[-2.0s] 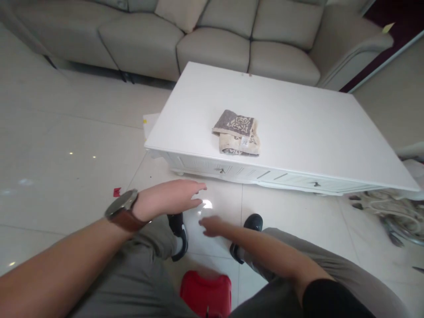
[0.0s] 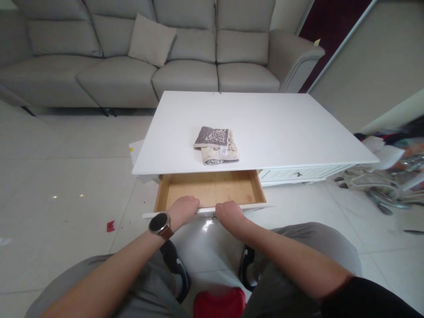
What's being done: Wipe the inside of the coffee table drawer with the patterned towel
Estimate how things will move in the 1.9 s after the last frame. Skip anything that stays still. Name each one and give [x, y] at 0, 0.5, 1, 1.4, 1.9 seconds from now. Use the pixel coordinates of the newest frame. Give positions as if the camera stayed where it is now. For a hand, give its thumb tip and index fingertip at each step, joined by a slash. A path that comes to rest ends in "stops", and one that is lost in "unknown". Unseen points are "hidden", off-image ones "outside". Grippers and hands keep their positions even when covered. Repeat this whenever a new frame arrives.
wooden drawer with white front: [209, 192] [210, 197] [214, 207] [221, 210] [226, 209]
left hand: [194, 210]/[194, 209] [193, 219]/[196, 217] [192, 244]/[194, 239] [199, 196]/[201, 190] [222, 170]/[213, 141]
right hand: [221, 213]/[220, 213] [219, 221]/[220, 224] [220, 240]/[220, 242] [220, 247]/[216, 245] [212, 252]/[210, 248]

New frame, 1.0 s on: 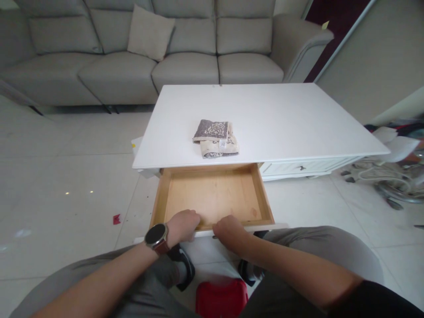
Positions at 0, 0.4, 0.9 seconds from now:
wooden drawer with white front: [212, 200] [219, 202] [224, 201]
left hand: [191, 235]/[194, 231] [198, 189]/[200, 183] [222, 163]/[213, 134]
right hand: [220, 232]/[220, 234] [219, 238]/[216, 237] [211, 243]/[210, 240]

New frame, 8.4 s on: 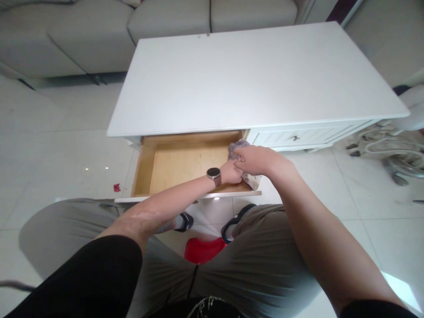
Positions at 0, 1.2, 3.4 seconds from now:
patterned brown and beige towel: [244, 165] [166, 151] hidden
left hand: [243, 174]/[251, 169] [163, 159]/[168, 154] unknown
right hand: [237, 161]/[236, 160] [233, 169]/[232, 162] [212, 201]/[208, 196]

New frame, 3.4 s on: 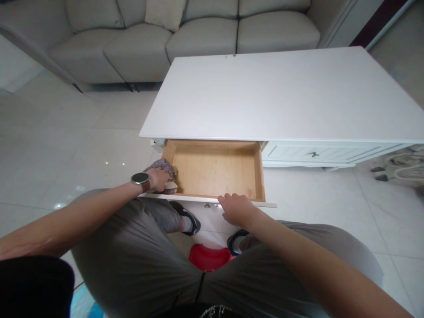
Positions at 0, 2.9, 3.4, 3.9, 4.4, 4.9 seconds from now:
patterned brown and beige towel: hidden [181, 149] [236, 153] [255, 171] [238, 183] [187, 156]

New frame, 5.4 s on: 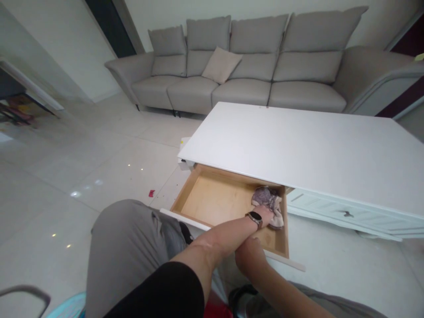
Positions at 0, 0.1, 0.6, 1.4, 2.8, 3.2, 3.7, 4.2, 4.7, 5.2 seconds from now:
patterned brown and beige towel: [268, 206] [266, 203] [208, 182] [193, 179] [184, 199] [185, 194] [196, 172] [201, 178] [202, 181] [209, 175]
left hand: [270, 215]/[270, 217] [264, 211]/[265, 213] [207, 187]/[209, 187] [188, 183]/[197, 182] [180, 198]/[183, 193] [175, 200]/[180, 197] [196, 179]/[198, 172] [202, 190]/[204, 185] [206, 183]/[203, 177] [222, 176]/[217, 171]
right hand: [242, 245]/[239, 242] [241, 245]/[237, 240] [242, 245]/[234, 233] [242, 246]/[234, 234] [240, 243]/[233, 234] stops

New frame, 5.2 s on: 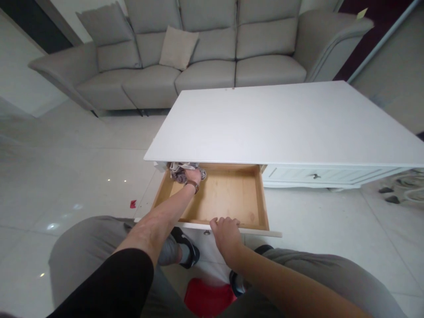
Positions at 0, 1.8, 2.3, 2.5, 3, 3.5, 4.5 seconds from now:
patterned brown and beige towel: [186, 171] hidden [232, 208] [254, 210] [209, 206] [245, 210] [237, 210]
right hand: [220, 228]/[215, 221] [215, 230]/[212, 223] [197, 249]/[195, 233] [200, 253]/[197, 242] [203, 250]/[200, 242] [207, 253]/[202, 243] [205, 253]/[201, 242]

